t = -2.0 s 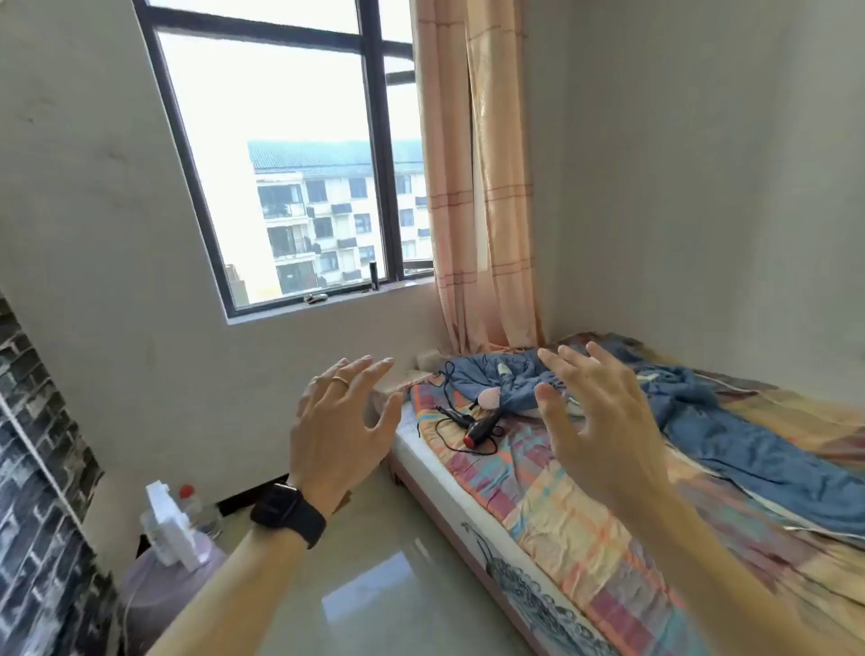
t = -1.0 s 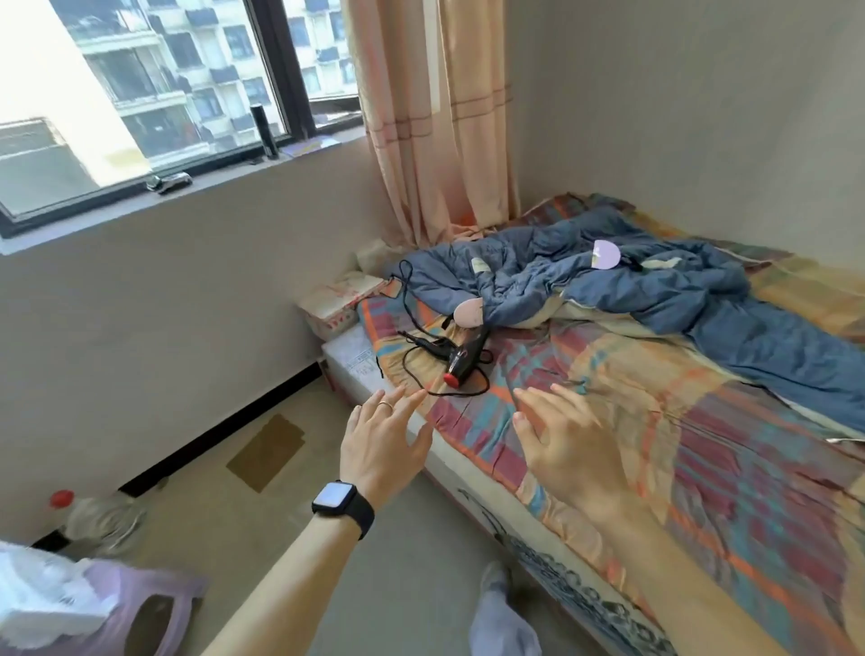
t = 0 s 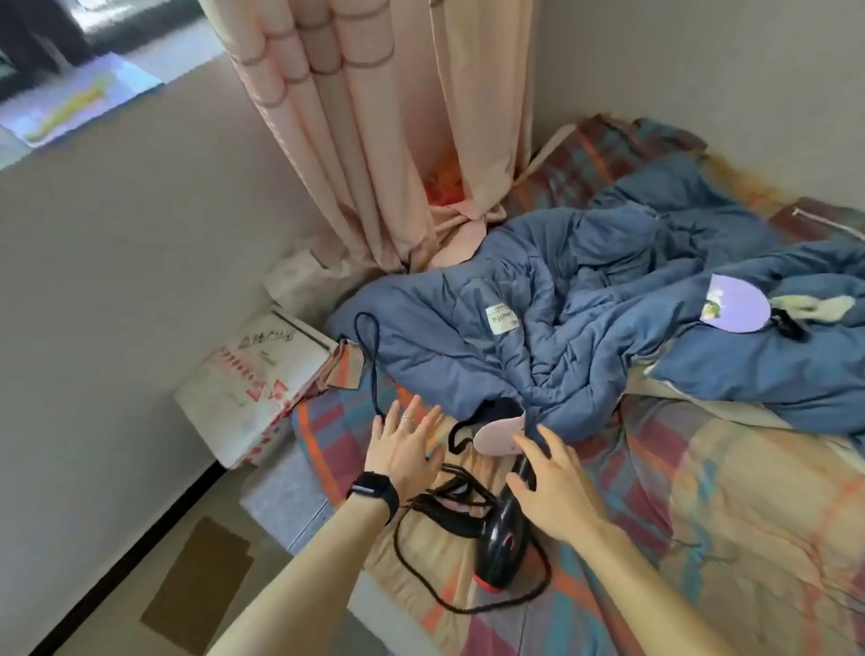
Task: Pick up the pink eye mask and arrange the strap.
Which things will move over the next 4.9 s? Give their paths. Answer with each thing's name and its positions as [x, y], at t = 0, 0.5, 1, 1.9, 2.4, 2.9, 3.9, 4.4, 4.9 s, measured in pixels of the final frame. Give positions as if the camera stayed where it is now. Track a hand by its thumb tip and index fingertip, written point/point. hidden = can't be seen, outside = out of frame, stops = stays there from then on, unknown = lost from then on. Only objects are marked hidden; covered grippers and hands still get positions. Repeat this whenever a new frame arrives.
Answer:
pink eye mask: [497, 436] [495, 431] [521, 450] outside outside outside outside outside outside
left hand: [441, 441]/[436, 404] [448, 413]/[451, 386] [511, 446]/[507, 447] outside outside outside outside outside outside
right hand: [510, 473]/[517, 432] [508, 430]/[507, 427] [530, 477]/[543, 460] outside outside outside outside outside outside

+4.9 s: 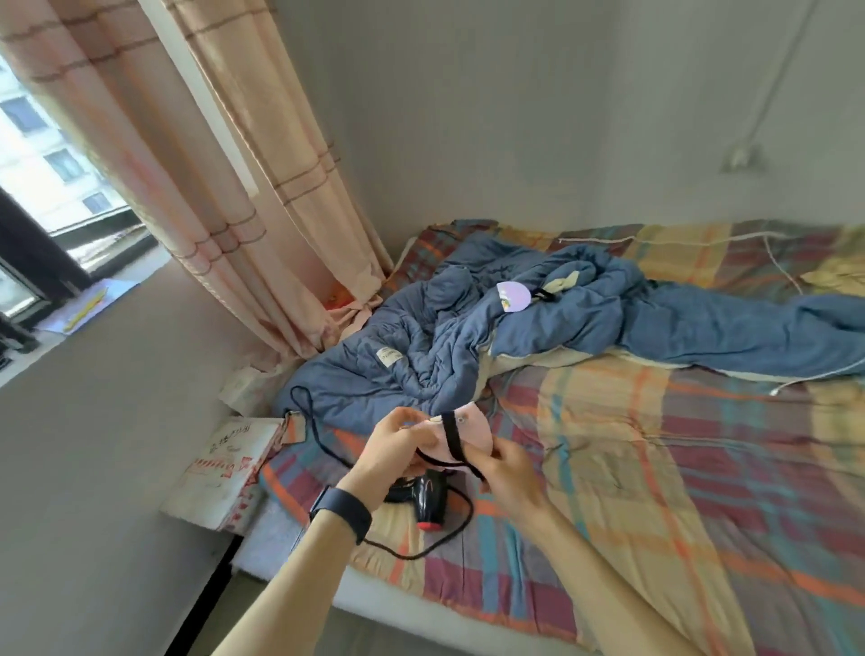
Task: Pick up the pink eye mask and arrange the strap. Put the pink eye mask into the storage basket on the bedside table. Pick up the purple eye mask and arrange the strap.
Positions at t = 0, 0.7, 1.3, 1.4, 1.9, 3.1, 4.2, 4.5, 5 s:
pink eye mask: [456, 434] [577, 578] outside outside hidden outside hidden hidden hidden
left hand: [432, 440]/[432, 426] [573, 543]/[566, 546] outside outside unknown
right hand: [457, 442]/[465, 460] [600, 606]/[628, 586] outside outside unknown

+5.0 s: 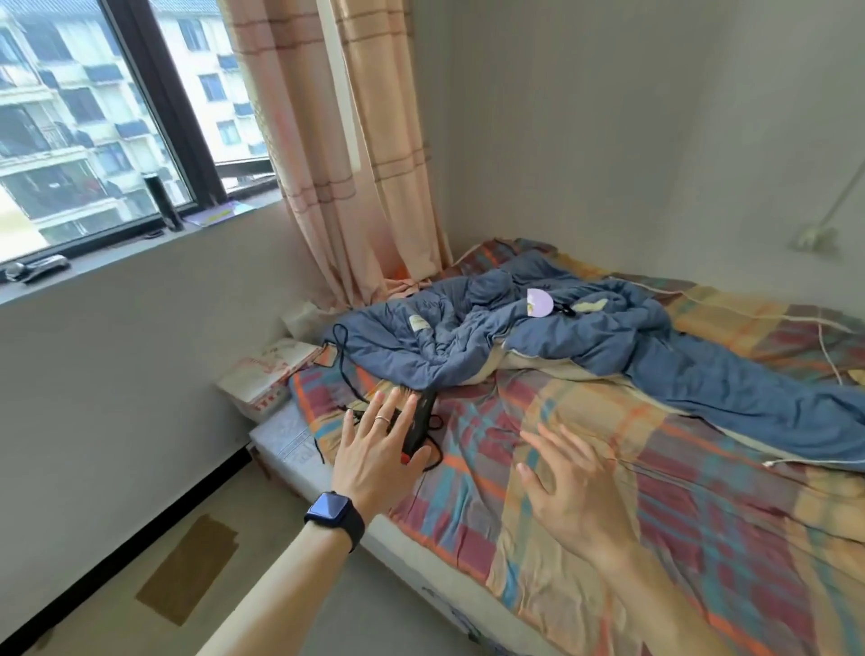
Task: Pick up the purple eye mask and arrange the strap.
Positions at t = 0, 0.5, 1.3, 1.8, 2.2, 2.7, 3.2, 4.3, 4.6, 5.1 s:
purple eye mask: [539, 303] [539, 303] [539, 303] [525, 305] [506, 344] [477, 378] [472, 432] [461, 458] [498, 482] [662, 569]
left hand: [426, 444]/[411, 392] [445, 335]/[432, 307] [473, 349]/[474, 331] [475, 354]/[475, 340] [499, 337]/[499, 339] [472, 382]/[463, 371] [459, 435]/[454, 411] [447, 456]/[447, 434] [481, 478]/[479, 458] [645, 563]/[657, 549]
right hand: [521, 467]/[522, 434] [512, 341]/[514, 324] [525, 321]/[539, 308] [529, 312]/[533, 318] [507, 354]/[506, 356] [549, 422]/[550, 429] [569, 456]/[556, 433] [495, 482]/[512, 507] [533, 505]/[521, 504] [697, 599]/[693, 601]

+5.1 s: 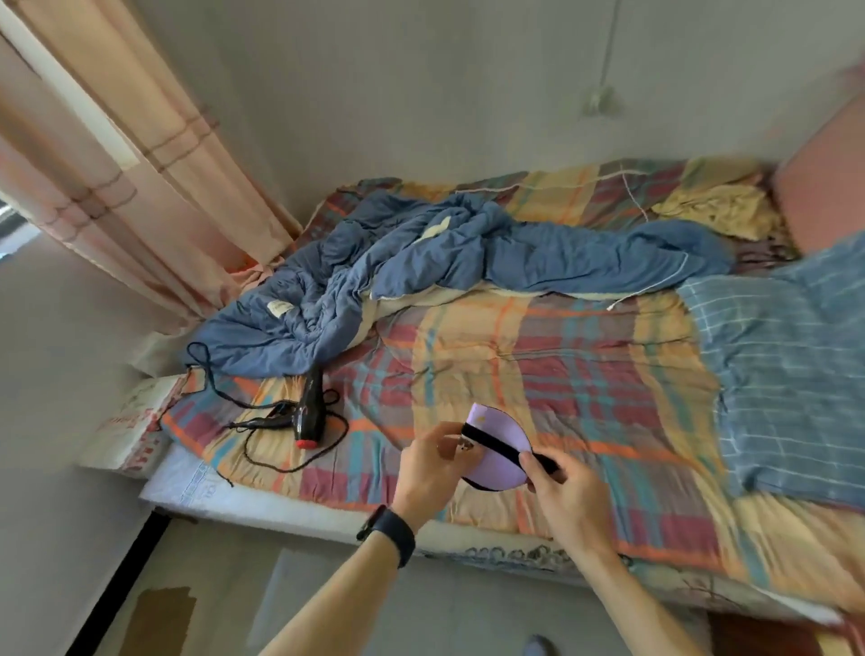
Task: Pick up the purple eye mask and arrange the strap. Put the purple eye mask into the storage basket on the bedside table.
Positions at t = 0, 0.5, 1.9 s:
purple eye mask: [493, 448] outside outside
left hand: [478, 450]/[480, 436] [699, 630]/[710, 601] outside
right hand: [523, 458]/[521, 461] outside outside

